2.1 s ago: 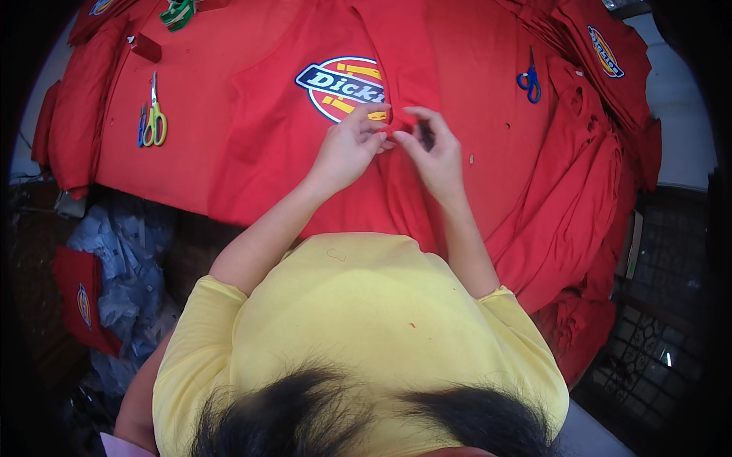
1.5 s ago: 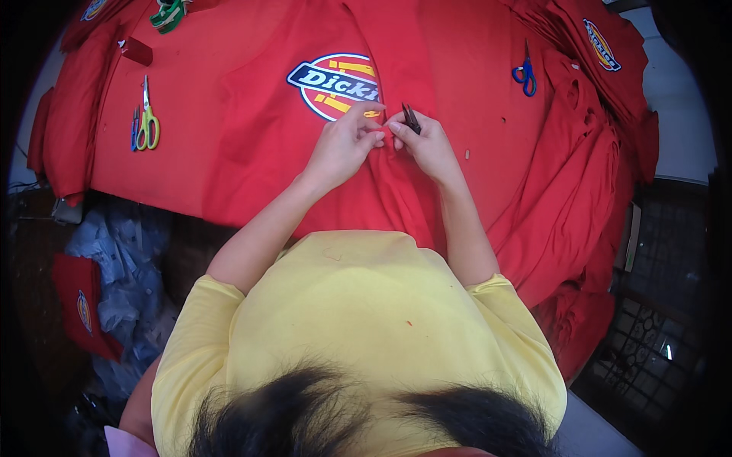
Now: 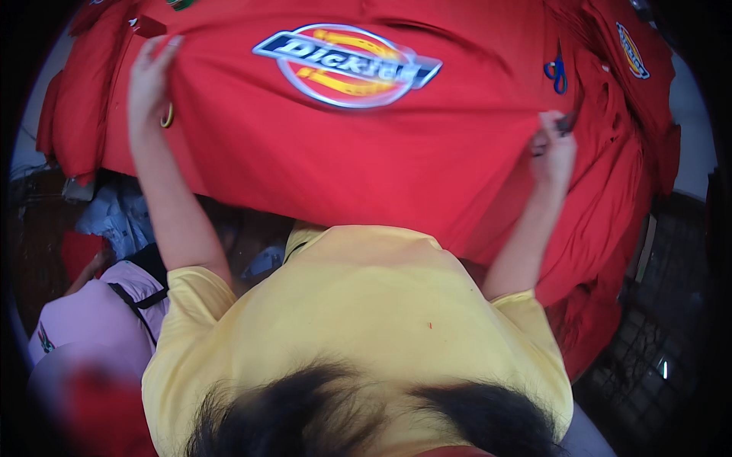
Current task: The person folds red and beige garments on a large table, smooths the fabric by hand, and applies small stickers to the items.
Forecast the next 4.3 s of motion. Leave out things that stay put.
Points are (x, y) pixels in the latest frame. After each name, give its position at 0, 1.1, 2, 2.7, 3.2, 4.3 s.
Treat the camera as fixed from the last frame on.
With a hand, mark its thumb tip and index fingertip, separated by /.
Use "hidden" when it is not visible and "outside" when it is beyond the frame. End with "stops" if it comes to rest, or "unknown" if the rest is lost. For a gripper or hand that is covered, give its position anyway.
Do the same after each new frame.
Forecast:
red Dickies sleeveless shirt: (349, 120) (419, 28) (393, 46) (410, 47) (409, 133) (360, 95)
left hand: (188, 32)/(186, 27) (253, 35)/(249, 24) (239, 85)/(241, 77) (250, 72)/(235, 72) (83, 157)/(94, 114) (258, 130)/(250, 127)
right hand: (535, 109)/(536, 113) (507, 140)/(509, 130) (535, 149)/(534, 147) (527, 132)/(528, 131) (615, 276)/(600, 268) (474, 169)/(466, 156)

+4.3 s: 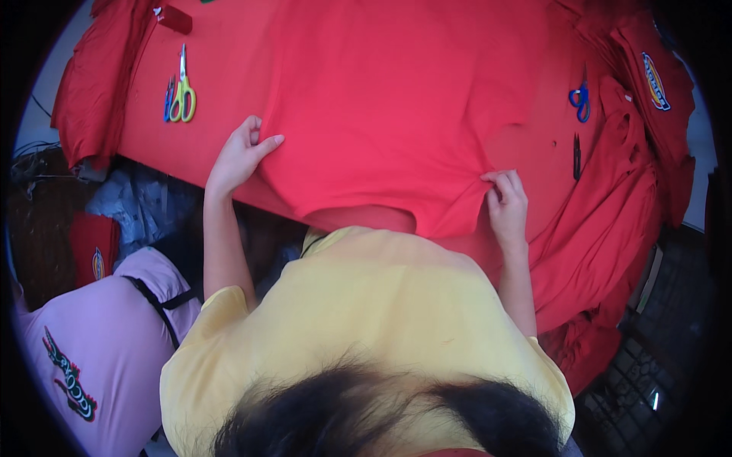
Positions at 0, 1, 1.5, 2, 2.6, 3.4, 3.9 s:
red Dickies sleeveless shirt: (383, 109) (384, 102) (414, 131) (397, 108) outside outside outside
left hand: (280, 138)/(271, 134) (230, 192)/(230, 171) (166, 180)/(168, 148) (262, 178)/(244, 168) unknown
right hand: (490, 192)/(484, 180) (494, 194)/(490, 180) (564, 214)/(542, 203) (508, 220)/(522, 215) unknown

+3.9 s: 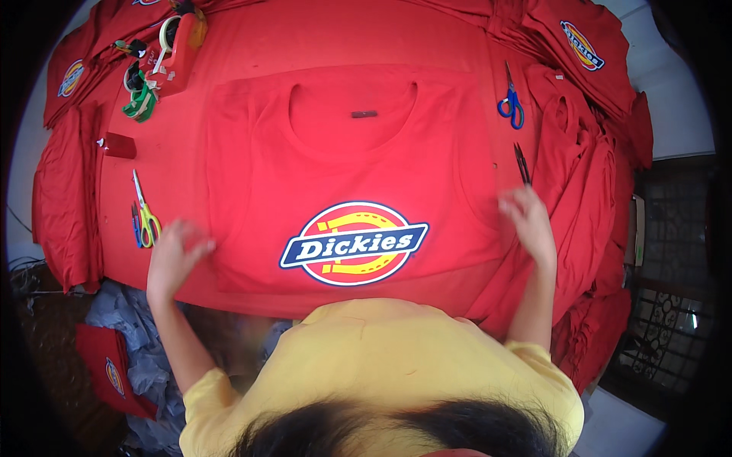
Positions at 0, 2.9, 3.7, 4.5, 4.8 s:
red Dickies sleeveless shirt: hidden (353, 224) (365, 159) outside (355, 162)
left hand: (209, 241)/(201, 226) (82, 151)/(83, 124) (390, 282)/(384, 278) unknown
right hand: (503, 202)/(504, 198) (618, 180)/(624, 157) (397, 296)/(403, 281) unknown

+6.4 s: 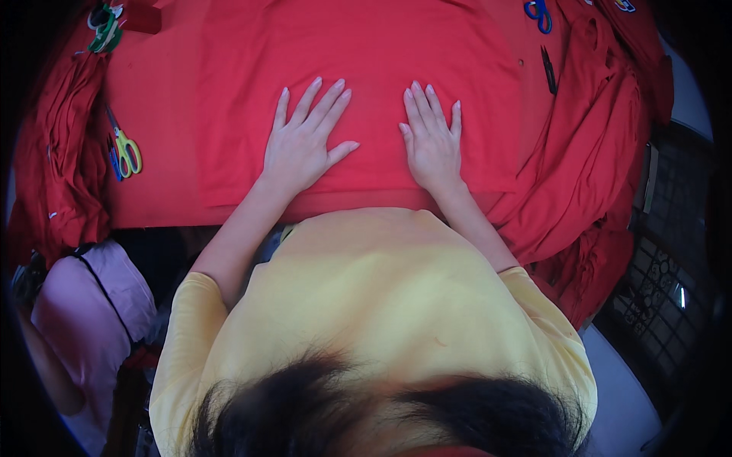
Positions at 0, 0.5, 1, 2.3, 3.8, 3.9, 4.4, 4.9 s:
right hand: (403, 125)/(409, 92) (405, 122)/(412, 90) (397, 136)/(403, 104) outside (417, 114)/(430, 83) (416, 114)/(430, 83) (423, 113)/(435, 84) (423, 114)/(436, 84)

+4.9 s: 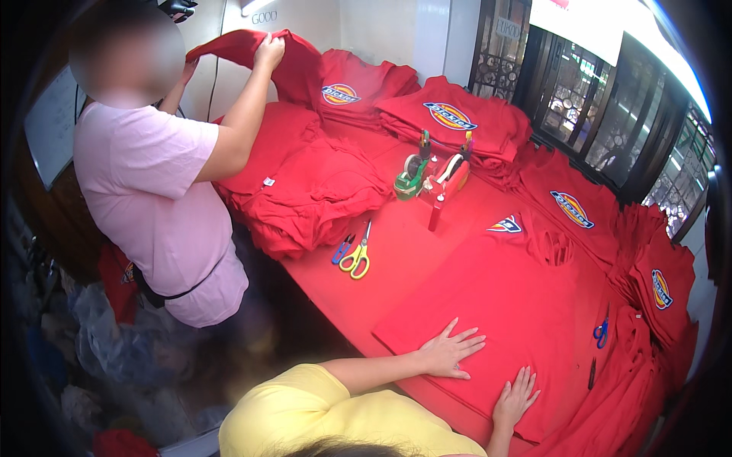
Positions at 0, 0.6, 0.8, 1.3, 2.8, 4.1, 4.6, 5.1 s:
left hand: (467, 376)/(483, 342) (458, 380)/(471, 365) (459, 381)/(472, 366) (456, 382)/(470, 367) (459, 385)/(473, 369) (458, 370)/(471, 356) (459, 370)/(473, 355) (468, 369)/(481, 352)
right hand: (508, 385)/(525, 370) (507, 384)/(523, 369) (508, 386)/(524, 370) (507, 383)/(521, 371) (463, 184)/(465, 184) (505, 349)/(507, 341) (504, 343)/(504, 343) (505, 342)/(503, 341)

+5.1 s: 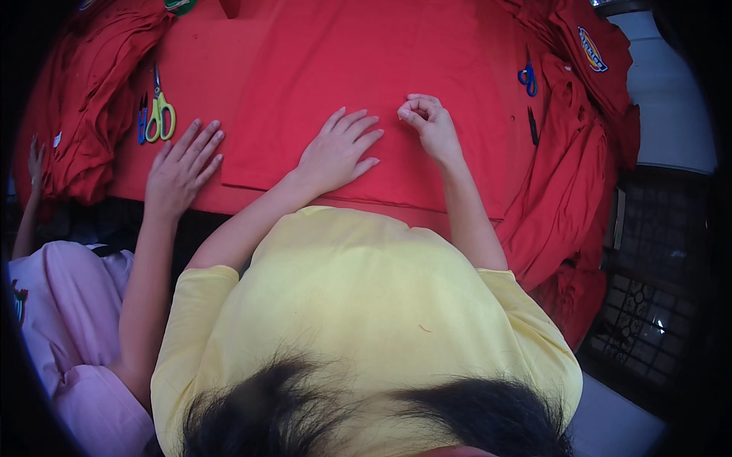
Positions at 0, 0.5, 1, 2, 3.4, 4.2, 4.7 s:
small white sticker: (403, 111) (384, 118) stops
small white sticker: hidden hidden hidden outside (379, 142) stops
left hand: (372, 159)/(378, 131) (371, 159)/(373, 123) (375, 161)/(378, 123) (382, 169)/(379, 135) (372, 174)/(371, 147) (373, 175)/(373, 147) (358, 176)/(356, 142)
right hand: (405, 108)/(402, 107) (402, 117)/(387, 119) (386, 111)/(402, 97) outside (391, 135)/(379, 140) (389, 137)/(379, 140) (385, 100)/(394, 85)

